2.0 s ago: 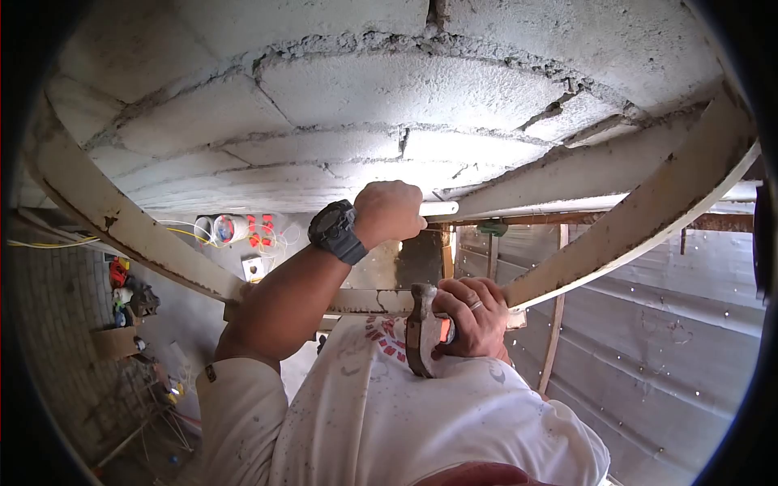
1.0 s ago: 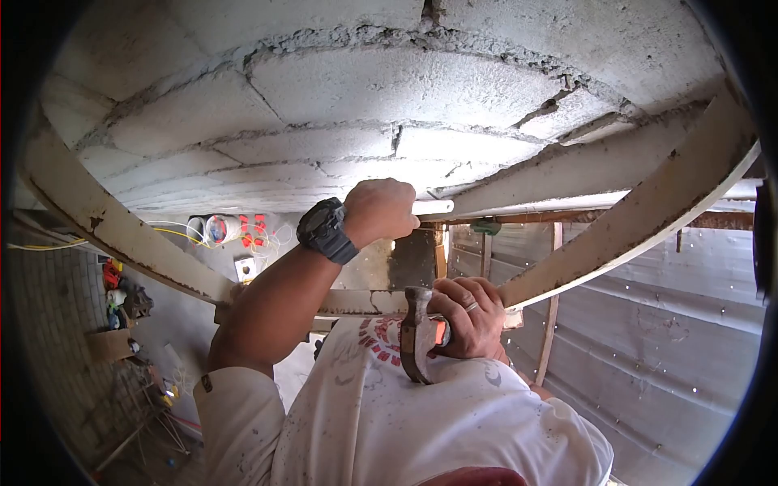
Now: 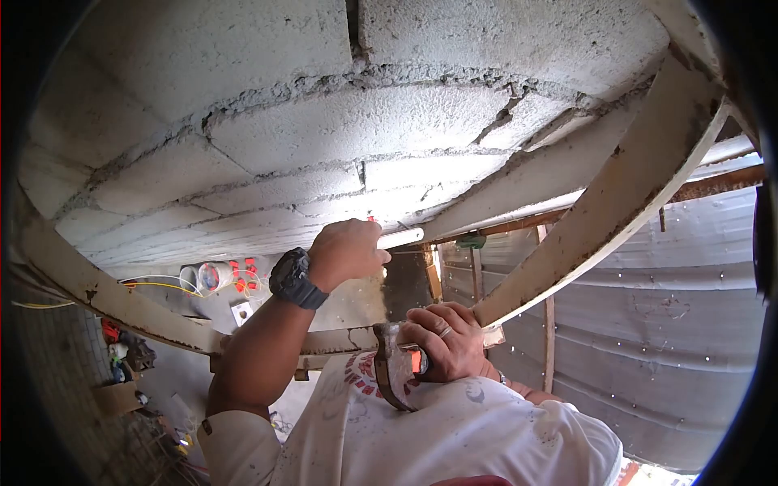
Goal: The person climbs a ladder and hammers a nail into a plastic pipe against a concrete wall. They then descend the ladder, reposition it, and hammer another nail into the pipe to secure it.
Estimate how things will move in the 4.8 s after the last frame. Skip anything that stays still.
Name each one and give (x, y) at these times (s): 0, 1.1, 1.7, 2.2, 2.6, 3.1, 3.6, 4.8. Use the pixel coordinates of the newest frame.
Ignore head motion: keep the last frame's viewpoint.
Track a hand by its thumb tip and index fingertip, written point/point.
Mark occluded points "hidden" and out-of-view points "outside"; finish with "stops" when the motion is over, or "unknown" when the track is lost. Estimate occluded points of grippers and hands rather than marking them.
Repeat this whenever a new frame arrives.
claw hammer with black and orange grip: (408, 361) (405, 354) (403, 357) (601, 350) (598, 255) (589, 254) (580, 226) (551, 212)
short white plastic pipe with a nail through it: (391, 241) (397, 244) (395, 235) (412, 226) (434, 206) (526, 200) (533, 183) (536, 181)
left hand: (385, 259)/(369, 244) (392, 261)/(380, 240) (396, 254)/(382, 234) (421, 247)/(403, 239) (406, 236)/(411, 219) (517, 212)/(511, 200) (530, 195)/(514, 191) (533, 192)/(513, 195)
right hand: (413, 346)/(412, 325) (414, 355)/(415, 339) (420, 355)/(420, 340) (583, 372)/(584, 342) (586, 255)/(578, 248) (574, 234)/(580, 224) (563, 216)/(568, 216) (543, 213)/(548, 219)

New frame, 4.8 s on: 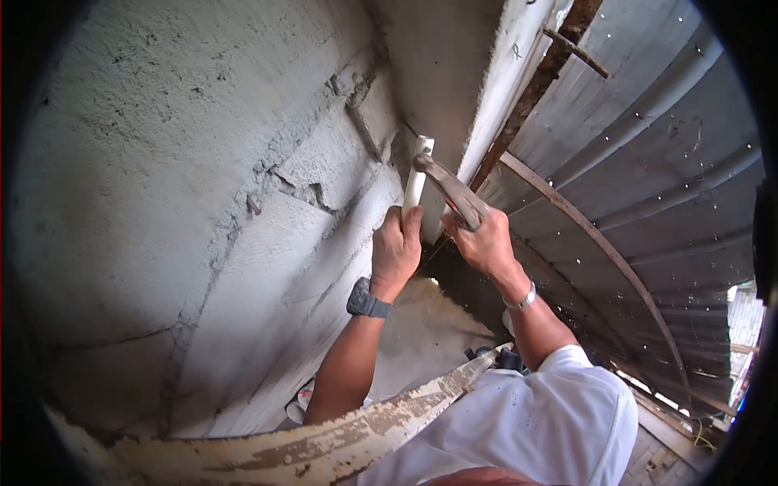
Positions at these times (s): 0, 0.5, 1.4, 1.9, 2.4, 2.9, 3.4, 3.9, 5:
claw hammer with black and orange grip: (455, 204) (501, 197) (573, 256) (472, 182) (468, 166) (518, 171) (585, 233) (489, 176) (454, 216)
short white plastic pipe with a nail through it: (415, 186) (426, 179) (420, 175) (417, 173) (414, 172) (413, 171) (412, 169) (405, 198) (399, 201)
left hand: (417, 207)/(408, 221) (430, 207)/(422, 226) (422, 204)/(421, 226) (422, 199)/(420, 222) (421, 202)/(421, 226) (416, 197)/(417, 228) (414, 196)/(416, 227) (401, 218)/(388, 225) (401, 226)/(404, 244)
right hand: (447, 215)/(458, 214) (471, 214)/(473, 209) (498, 221)/(500, 222) (465, 197)/(468, 189) (458, 193)/(465, 182) (477, 188)/(482, 176) (498, 193)/(497, 191) (473, 197)/(477, 179) (444, 224)/(449, 213)

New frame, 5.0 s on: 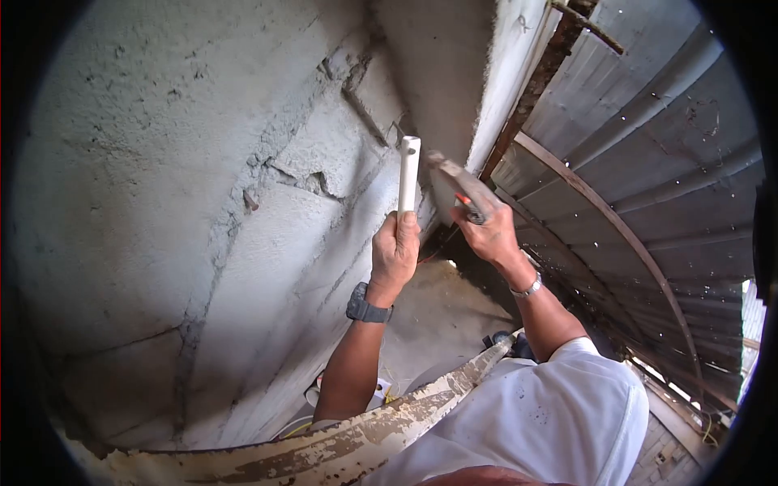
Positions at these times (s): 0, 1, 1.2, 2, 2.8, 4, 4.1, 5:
claw hammer with black and orange grip: (466, 200) (559, 262) (465, 189) (460, 171) (529, 216) (508, 216) (512, 212) (475, 175)
short white plastic pipe with a nail through it: (407, 186) (411, 179) (415, 177) (410, 175) (416, 180) (417, 179) (416, 173) (408, 164)
left hand: (409, 213)/(414, 231) (413, 208)/(417, 230) (424, 211)/(423, 225) (412, 202)/(421, 225) (419, 206)/(403, 225) (417, 206)/(402, 224) (418, 200)/(404, 219) (411, 185)/(412, 210)
right hand: (455, 210)/(459, 198) (475, 218)/(479, 219) (458, 197)/(458, 185) (450, 184)/(458, 176) (480, 195)/(485, 198) (461, 203)/(471, 194) (466, 199)/(474, 189) (456, 182)/(462, 173)

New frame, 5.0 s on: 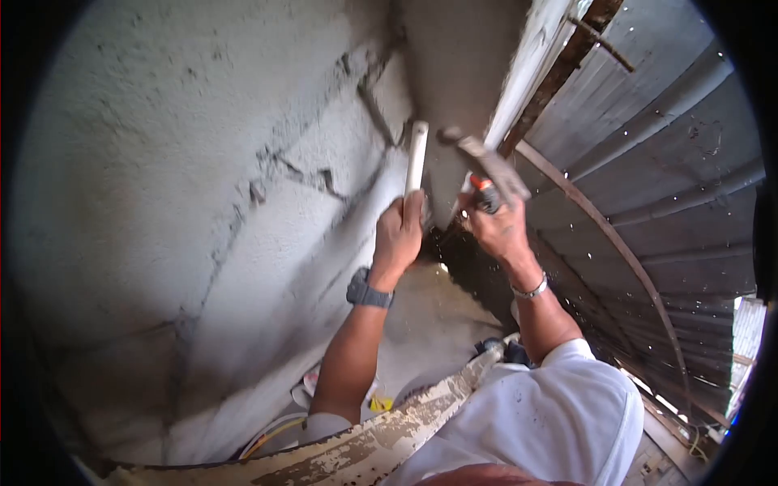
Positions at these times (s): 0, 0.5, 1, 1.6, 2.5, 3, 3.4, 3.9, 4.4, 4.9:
claw hammer with black and orange grip: (483, 182) (558, 217) (583, 234) (543, 162) (486, 174) (473, 176) (463, 177) (494, 169) (510, 162) (566, 206)
short white plastic pipe with a nail through it: (415, 166) (429, 167) (430, 159) (423, 184) (426, 176) (420, 175) stops
left hand: (417, 188)/(416, 213) (431, 197)/(420, 220) (436, 189)/(435, 214) (430, 212)/(414, 235) (436, 205)/(425, 230) (430, 208)/(424, 231) (428, 207)/(424, 224) (423, 203)/(422, 223) stops
right hand: (463, 188)/(469, 179) (502, 192)/(504, 193) (507, 194)/(504, 191) (498, 173)/(507, 188) (469, 191)/(472, 187) (460, 190)/(464, 175) (460, 187)/(464, 176) (473, 190)/(478, 176) (476, 194)/(481, 189) (507, 200)/(508, 208)

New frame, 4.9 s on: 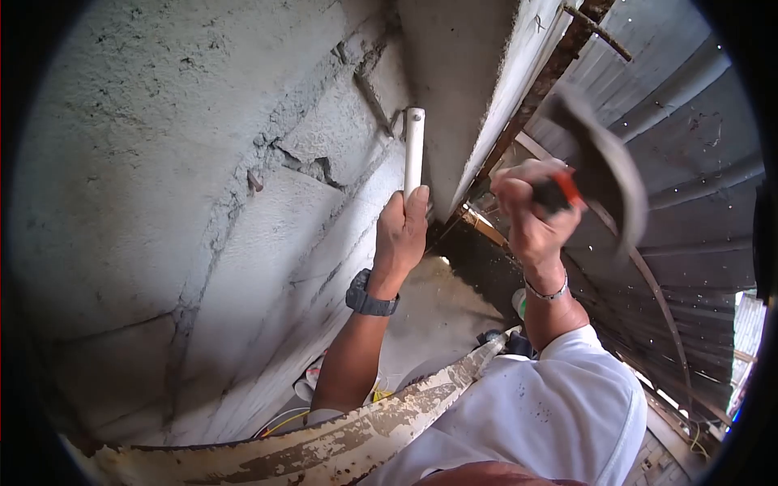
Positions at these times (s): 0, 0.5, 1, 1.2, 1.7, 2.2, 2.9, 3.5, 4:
claw hammer with black and orange grip: (565, 190) (571, 214) (456, 163) (507, 152) (568, 222) (454, 154) (455, 206) (477, 201) (501, 175)
short white plastic pipe with a nail through it: (413, 159) (409, 158) (410, 158) (410, 155) (409, 155) (409, 155) (430, 220) (423, 205) (421, 169)
left hand: (422, 188)/(419, 209) (417, 188)/(417, 213) (418, 185)/(418, 207) (417, 180)/(418, 203) (415, 178)/(421, 203) (411, 182)/(422, 208) (434, 237)/(420, 244) (425, 233)/(412, 237) (419, 195)/(406, 207)
right hand: (505, 183)/(506, 192) (500, 179)/(495, 188) (464, 173)/(465, 170) (471, 168)/(478, 161) (488, 178)/(487, 174) (459, 173)/(466, 173) (453, 229)/(466, 231) (463, 222)/(470, 205) (479, 187)/(487, 185)

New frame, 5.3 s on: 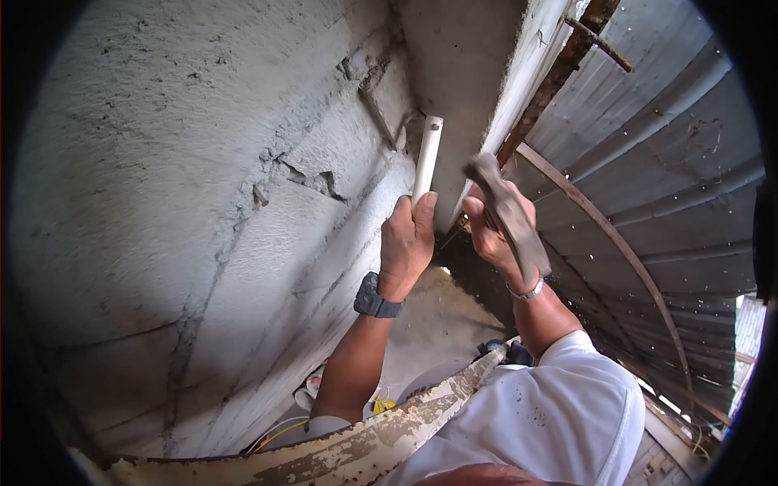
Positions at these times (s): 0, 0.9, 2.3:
claw hammer with black and orange grip: (501, 214) (513, 189) (462, 171)
left hand: (433, 197)/(419, 217) (435, 204)/(420, 226) (420, 185)/(418, 212)
right hand: (460, 205)/(476, 193) (473, 190)/(485, 198) (457, 187)/(467, 183)

